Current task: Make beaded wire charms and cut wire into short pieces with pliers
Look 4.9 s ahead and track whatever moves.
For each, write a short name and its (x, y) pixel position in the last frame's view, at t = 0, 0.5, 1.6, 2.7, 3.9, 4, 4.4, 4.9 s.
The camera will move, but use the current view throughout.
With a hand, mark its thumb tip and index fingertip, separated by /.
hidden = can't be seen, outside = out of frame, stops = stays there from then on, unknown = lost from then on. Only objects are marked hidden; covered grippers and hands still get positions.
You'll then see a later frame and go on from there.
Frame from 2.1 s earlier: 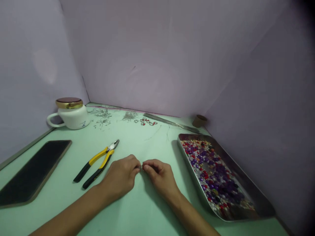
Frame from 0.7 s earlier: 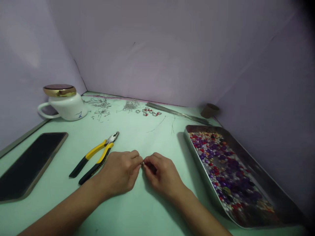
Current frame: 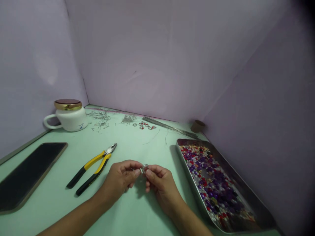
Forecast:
red and silver beaded wire charm: (144, 168) (143, 170) (137, 175) (143, 170) stops
left hand: (141, 170)/(142, 169) (143, 171)/(142, 172) (139, 174)/(140, 172) (141, 171)/(141, 165) (143, 168)/(143, 173) stops
right hand: (145, 171)/(144, 169) (142, 173)/(143, 173) (139, 185)/(135, 175) (145, 170)/(144, 174) stops

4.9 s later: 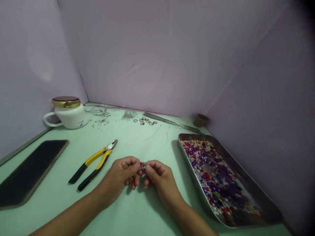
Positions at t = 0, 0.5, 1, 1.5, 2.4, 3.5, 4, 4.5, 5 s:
red and silver beaded wire charm: (143, 166) (145, 171) (144, 171) (142, 172) (142, 176) (145, 166) (147, 167) (145, 161) (146, 167)
left hand: (143, 164)/(141, 171) (147, 177)/(145, 173) (143, 173)/(144, 174) (139, 174)/(140, 180) (138, 178)/(137, 182) (143, 168)/(142, 172) (146, 173)/(146, 173) (143, 163)/(142, 167) (151, 173)/(149, 174)
right hand: (144, 166)/(143, 168) (143, 167)/(144, 172) (143, 172)/(140, 167) (145, 177)/(138, 170) (145, 179)/(141, 180) (145, 169)/(143, 166) (146, 169)/(143, 165) (148, 166)/(148, 158) (149, 167)/(147, 163)

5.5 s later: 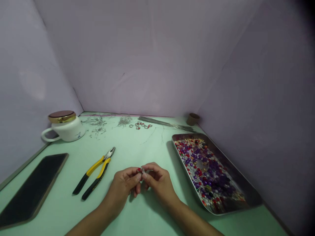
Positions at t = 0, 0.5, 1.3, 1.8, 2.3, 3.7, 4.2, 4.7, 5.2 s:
left hand: (145, 173)/(145, 176) (143, 169)/(142, 173) (142, 173)/(141, 174) (140, 176)/(139, 180) (140, 177)/(139, 182) (141, 172)/(141, 173) (141, 173)/(140, 176) (140, 174)/(140, 175) (141, 175)/(143, 179)
right hand: (142, 174)/(142, 170) (140, 177)/(141, 174) (139, 174)/(141, 174) (138, 175)/(140, 177) (137, 178)/(140, 179) (140, 173)/(142, 173) (140, 173)/(142, 174) (145, 175)/(140, 176) (142, 175)/(142, 177)

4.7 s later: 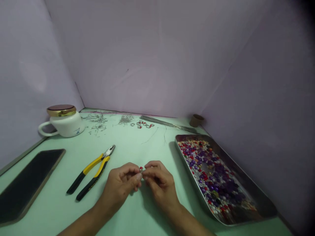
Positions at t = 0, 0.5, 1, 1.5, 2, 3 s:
red and silver beaded wire charm: (141, 170) (143, 172) (140, 172) (150, 172) (145, 173) (143, 174)
left hand: (142, 174)/(141, 176) (142, 176)/(145, 181) (140, 173)/(138, 178) (133, 165)/(132, 169) (136, 166)/(137, 170) (141, 170)/(139, 181)
right hand: (147, 176)/(141, 177) (143, 176)/(143, 178) (142, 176)/(141, 176) (160, 161)/(159, 158) (146, 178)/(143, 171) (141, 179)/(140, 166)

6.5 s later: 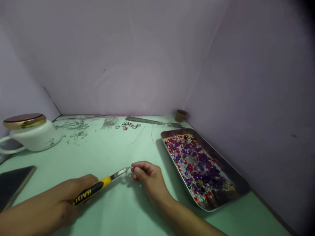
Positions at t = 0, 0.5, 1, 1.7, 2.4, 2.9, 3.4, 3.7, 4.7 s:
red and silver beaded wire charm: (130, 170) (134, 163) (128, 175) (124, 185) (124, 186) (123, 177) (125, 184) (124, 184) (124, 176)
right hand: (133, 166)/(132, 164) (136, 165)/(135, 162) (132, 178)/(128, 178) (128, 188)/(125, 187) (129, 188)/(127, 189) (129, 178)/(126, 173) (129, 184)/(123, 182) (131, 185)/(125, 185) (125, 177)/(129, 175)

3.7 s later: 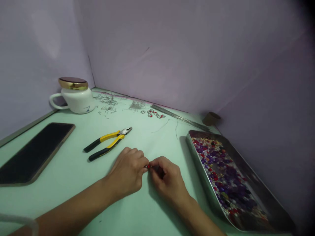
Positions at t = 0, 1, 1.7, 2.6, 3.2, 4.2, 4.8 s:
red and silver beaded wire charm: (148, 167) (152, 159) stops
left hand: (144, 166)/(146, 171) (151, 163)/(148, 164) (152, 166)/(148, 166) (153, 165)/(149, 168) (153, 165)/(148, 169) (152, 164)/(148, 171) (152, 163)/(151, 166)
right hand: (154, 169)/(149, 168) (154, 160)/(154, 160) (150, 165)/(152, 165) (152, 166)/(154, 167) (152, 165)/(153, 166) (151, 167)/(154, 169) (151, 165)/(151, 167)

